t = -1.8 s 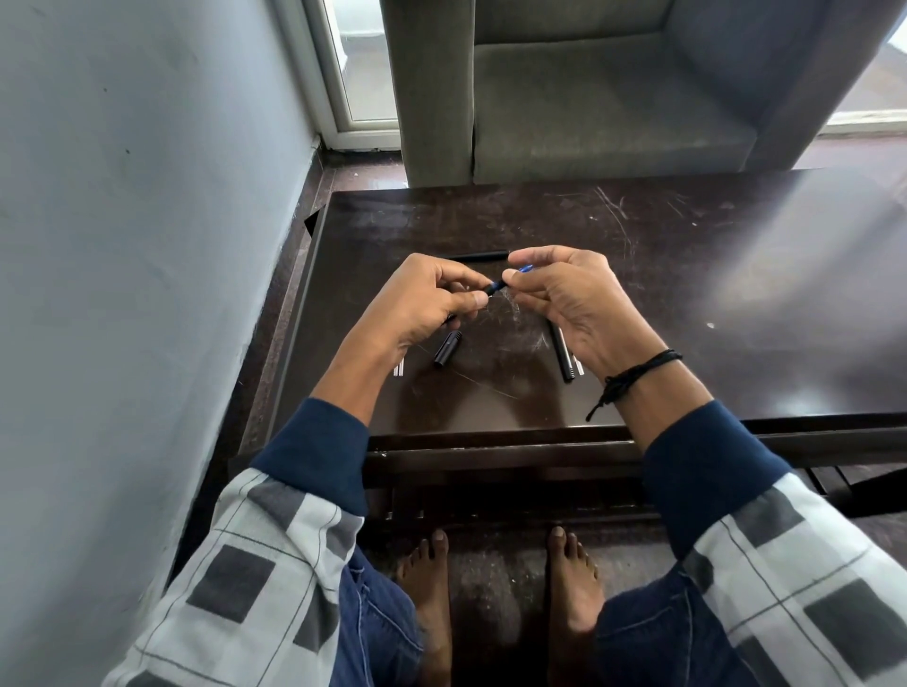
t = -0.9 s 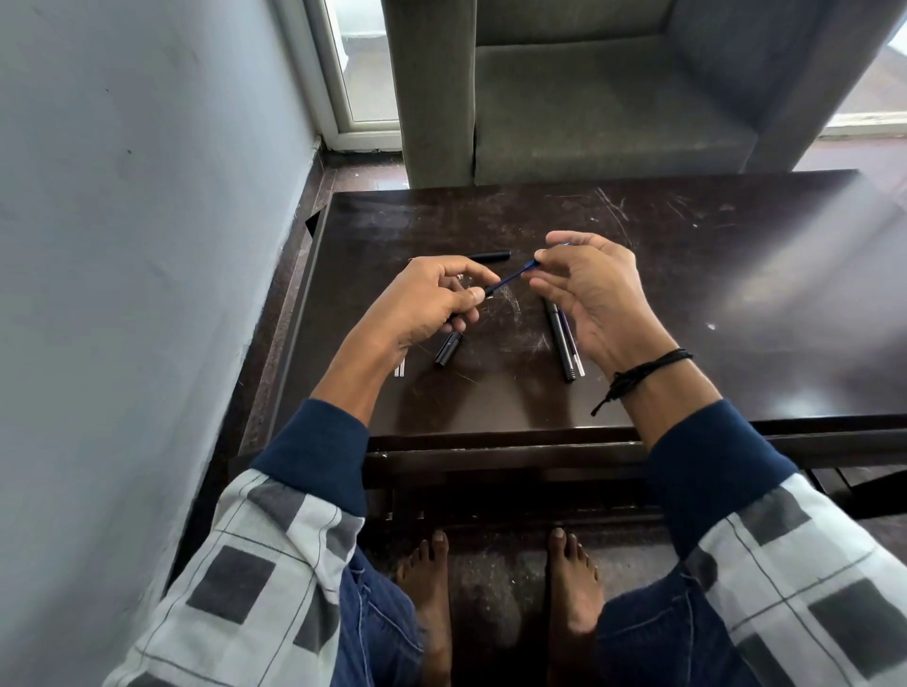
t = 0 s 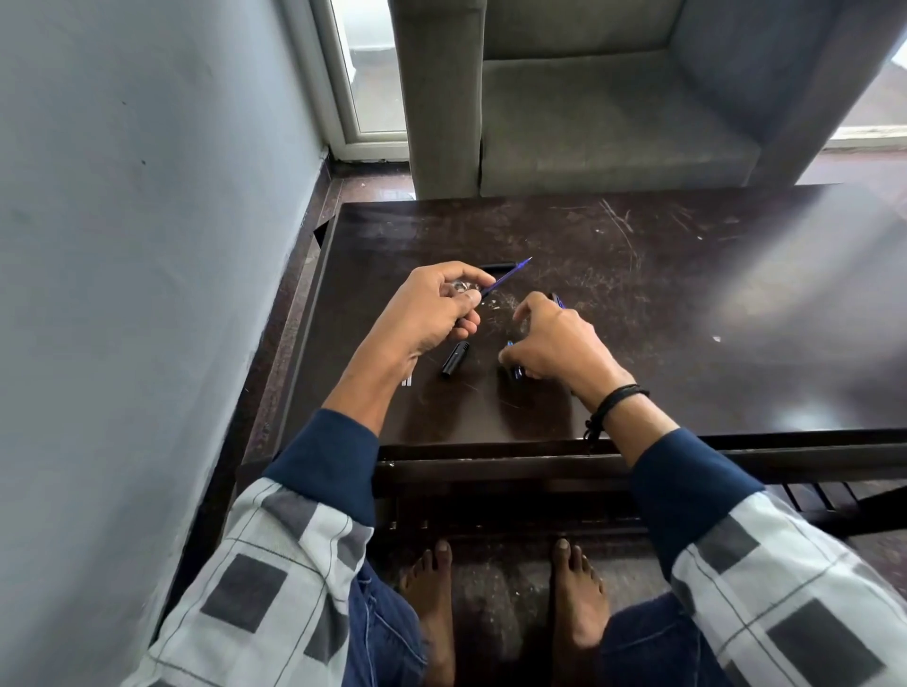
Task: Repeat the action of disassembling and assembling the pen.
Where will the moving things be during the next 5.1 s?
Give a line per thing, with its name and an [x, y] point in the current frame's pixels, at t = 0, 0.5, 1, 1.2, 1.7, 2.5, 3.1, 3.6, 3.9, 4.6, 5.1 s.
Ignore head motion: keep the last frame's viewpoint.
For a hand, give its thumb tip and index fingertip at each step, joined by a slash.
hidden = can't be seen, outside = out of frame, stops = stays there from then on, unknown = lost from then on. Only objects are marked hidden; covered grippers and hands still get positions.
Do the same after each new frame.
black pen barrel: [465, 305] [474, 310] [477, 314] [478, 300] [400, 272] [375, 273] [382, 275] [389, 286] [379, 321] [392, 327] [397, 327]
blue ink refill: [506, 276] [518, 286] [552, 269] [595, 267] [587, 354] [534, 346] stops
blue ink refill: [410, 378] [410, 378] [410, 378] [410, 378] [410, 378] [410, 378] [419, 330] [431, 302] [498, 283] [449, 307] [474, 302]
left hand: [470, 296]/[490, 286] [477, 302]/[495, 293] [479, 307]/[499, 301] [474, 304]/[492, 296] [403, 283]/[406, 269] [369, 279]/[375, 267] [375, 284]/[381, 270] [385, 297]/[396, 283] [417, 312]/[433, 295] [436, 313]/[446, 307] [429, 311]/[440, 312]
right hand: [504, 351]/[518, 321] [512, 283]/[512, 291] [569, 253]/[564, 255] [605, 244]/[603, 247] [583, 325]/[581, 325] [426, 384]/[408, 379] [439, 382]/[420, 382] [437, 352]/[414, 347] [467, 280]/[453, 273] [454, 316]/[457, 306] [470, 317]/[478, 292]

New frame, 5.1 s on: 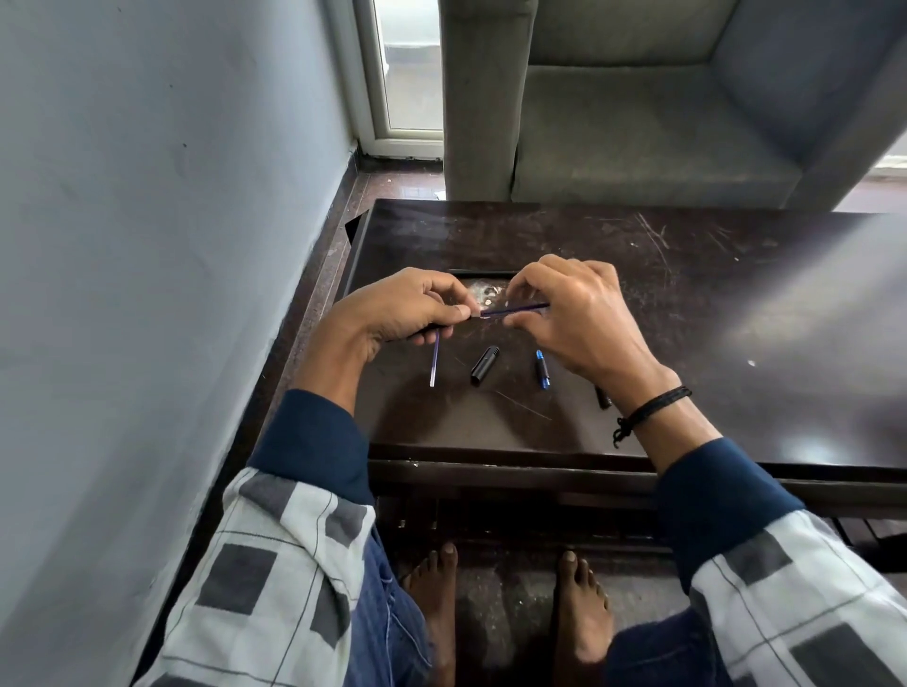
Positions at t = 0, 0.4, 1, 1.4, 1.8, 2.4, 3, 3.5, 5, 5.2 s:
black pen barrel: [432, 327] [451, 332] [450, 333] [461, 319] [461, 321] [461, 323] [467, 316] stops
blue and black pen tip section: [543, 370] [543, 370] [543, 370] [543, 370] [543, 370] [551, 351] [544, 306] [547, 304] [504, 317] [503, 320]
left hand: [466, 314]/[476, 316] [486, 320]/[492, 323] [481, 323]/[486, 323] [484, 329]/[495, 317] [478, 325]/[488, 316] [480, 330]/[490, 321] [480, 325]/[488, 316] [477, 324]/[487, 313] [485, 334]/[490, 313] [484, 334]/[491, 314]
right hand: [505, 323]/[516, 299] [505, 318]/[498, 309] [527, 312]/[516, 313] [521, 316]/[514, 315] [550, 352]/[560, 344] [543, 336]/[540, 342] [547, 300]/[549, 302] [553, 298]/[553, 298] [506, 305]/[510, 314] [506, 317]/[508, 319]

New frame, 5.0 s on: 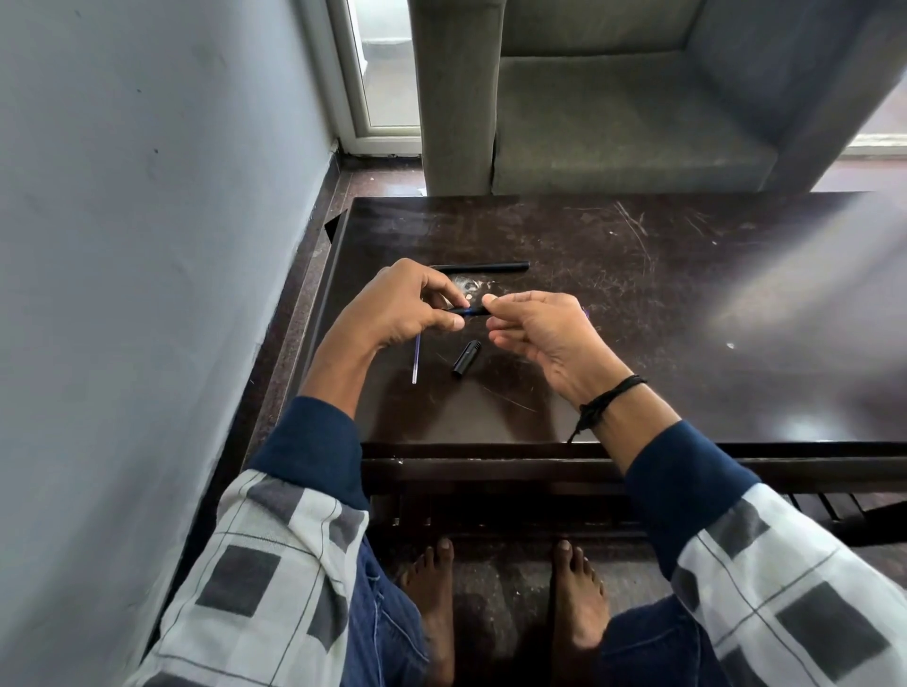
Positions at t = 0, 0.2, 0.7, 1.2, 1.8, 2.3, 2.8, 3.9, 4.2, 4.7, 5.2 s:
right hand: [483, 298]/[489, 308] [484, 310]/[487, 313] [484, 295]/[492, 316] [480, 291]/[487, 311] [483, 306]/[492, 314] [490, 302]/[496, 314] [491, 296]/[498, 318] [483, 293]/[490, 309] [487, 274]/[491, 321] [483, 286]/[493, 311] [486, 300]/[496, 317]

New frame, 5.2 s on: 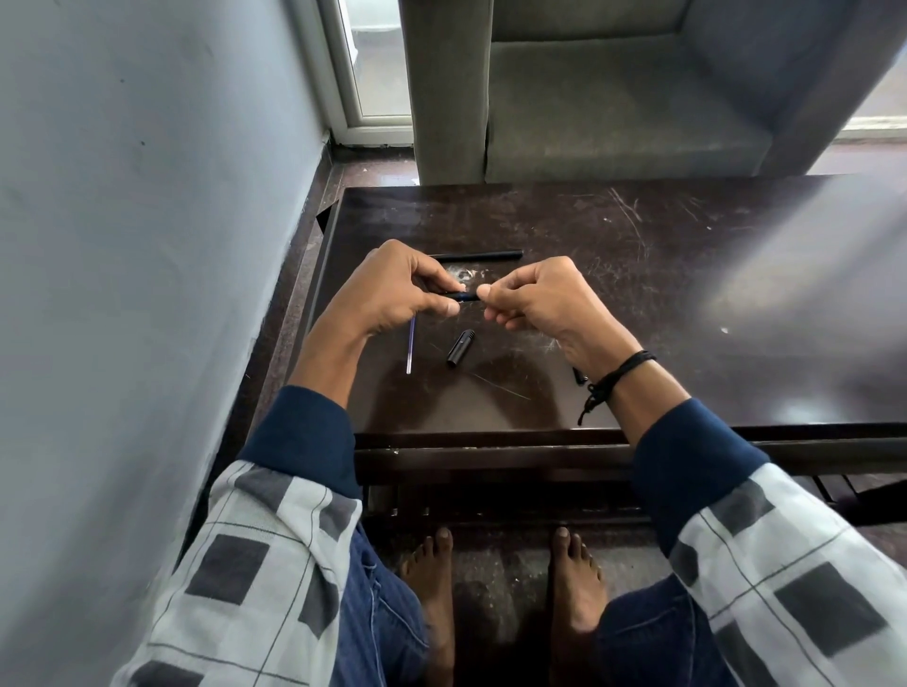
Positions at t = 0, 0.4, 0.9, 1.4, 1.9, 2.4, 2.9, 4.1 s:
left hand: [458, 316]/[463, 292] [458, 316]/[464, 293] [458, 314]/[464, 292] [458, 315]/[464, 291] [460, 313]/[466, 290] [458, 317]/[464, 292] [455, 313]/[460, 289] [435, 311]/[441, 288]
right hand: [478, 288]/[489, 305] [478, 283]/[487, 305] [479, 285]/[488, 309] [477, 278]/[487, 309] [481, 265]/[487, 310] [477, 287]/[486, 306] [474, 295]/[486, 309] [489, 344]/[476, 340]

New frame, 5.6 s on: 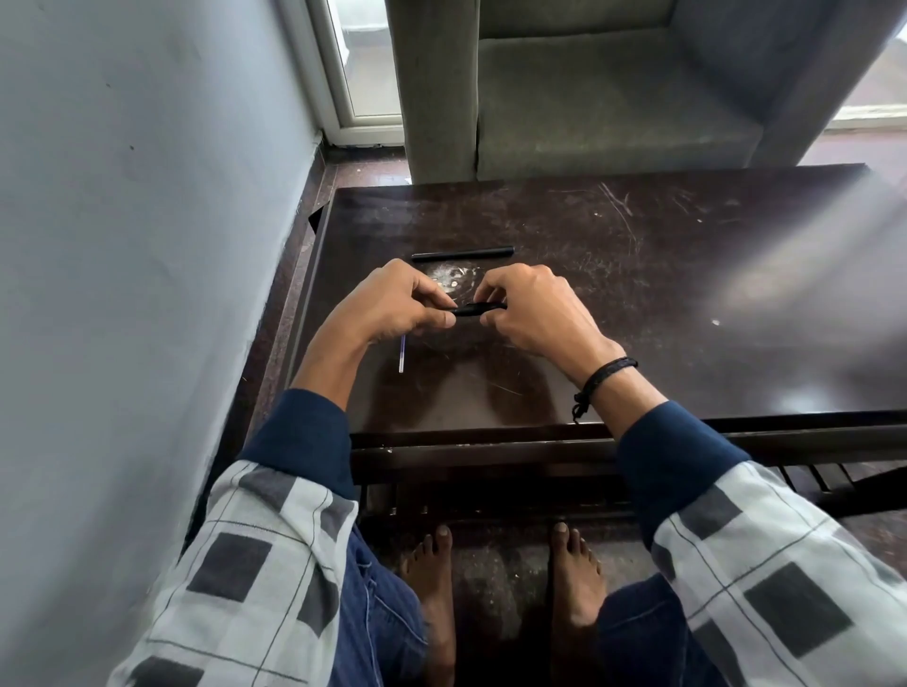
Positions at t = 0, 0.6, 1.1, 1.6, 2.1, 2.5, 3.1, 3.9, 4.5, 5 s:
black pen barrel: [449, 312] [473, 305] [493, 301] [481, 286] [458, 245] [456, 246] [457, 244] [456, 244] [468, 249] [468, 249]
black pen cap: [482, 307] [496, 301] [501, 300] [522, 282] [510, 255] [503, 258] stops
black pen with blue tip: [568, 345] [568, 345] [568, 345] [568, 345] [568, 345] [568, 345] [568, 345] [568, 345] [557, 333] [490, 322]
black pen cap with blue clip: [552, 290] [552, 290] [552, 290] [552, 290] [552, 290] [552, 290] [552, 290] [552, 290] [546, 291] [460, 280]
left hand: [451, 323]/[456, 310] [465, 317]/[468, 306] [473, 319]/[478, 306] [437, 305]/[440, 288] [432, 266]/[431, 252] [425, 267]/[425, 257] [421, 265]/[421, 257] [437, 269]/[438, 261] [461, 297]/[460, 290] [474, 271]/[477, 281]
right hand: [486, 311]/[478, 297] [503, 304]/[492, 295] [511, 304]/[501, 298] [527, 291]/[516, 279] [524, 260]/[508, 249] [519, 261]/[509, 251] [520, 261]/[510, 252] [558, 297]/[562, 288] [557, 339]/[551, 324] [493, 343]/[499, 310]

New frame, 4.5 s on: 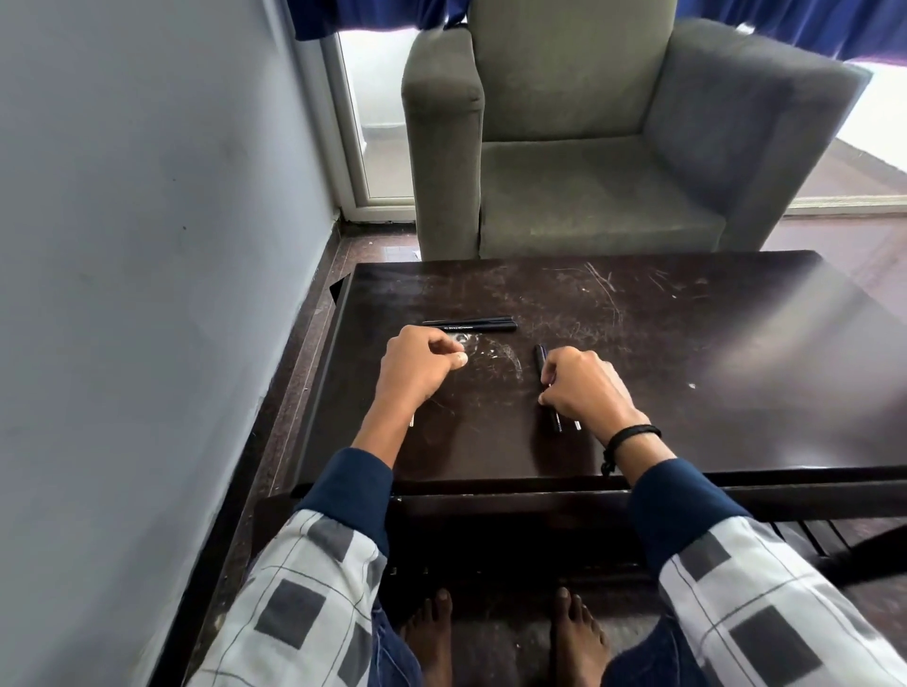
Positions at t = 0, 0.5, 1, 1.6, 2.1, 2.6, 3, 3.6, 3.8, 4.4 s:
black pen with blue tip: [548, 391] [493, 381] [504, 380] [497, 357] [495, 354] [538, 375] [521, 384] [510, 368] [508, 352] [478, 321]
black pen cap with blue clip: [540, 356] [466, 346] [472, 346] [471, 344] [465, 339] [452, 359] [472, 382] [479, 398] stops
left hand: [467, 360]/[466, 353] [478, 338]/[480, 346] [474, 345]/[486, 340] [474, 344]/[486, 347] [470, 337]/[483, 340] [463, 350]/[457, 359] [489, 390]/[471, 377] [513, 369]/[510, 362] [482, 353]/[492, 350] [474, 316]/[482, 320]
right hand: [551, 398]/[545, 385] [494, 401]/[500, 372] [487, 363]/[488, 367] [484, 354]/[498, 368] [480, 349]/[501, 367] [515, 354]/[513, 364] [509, 357]/[508, 367] [522, 354]/[520, 351] [519, 353]/[516, 351] [515, 334]/[503, 341]

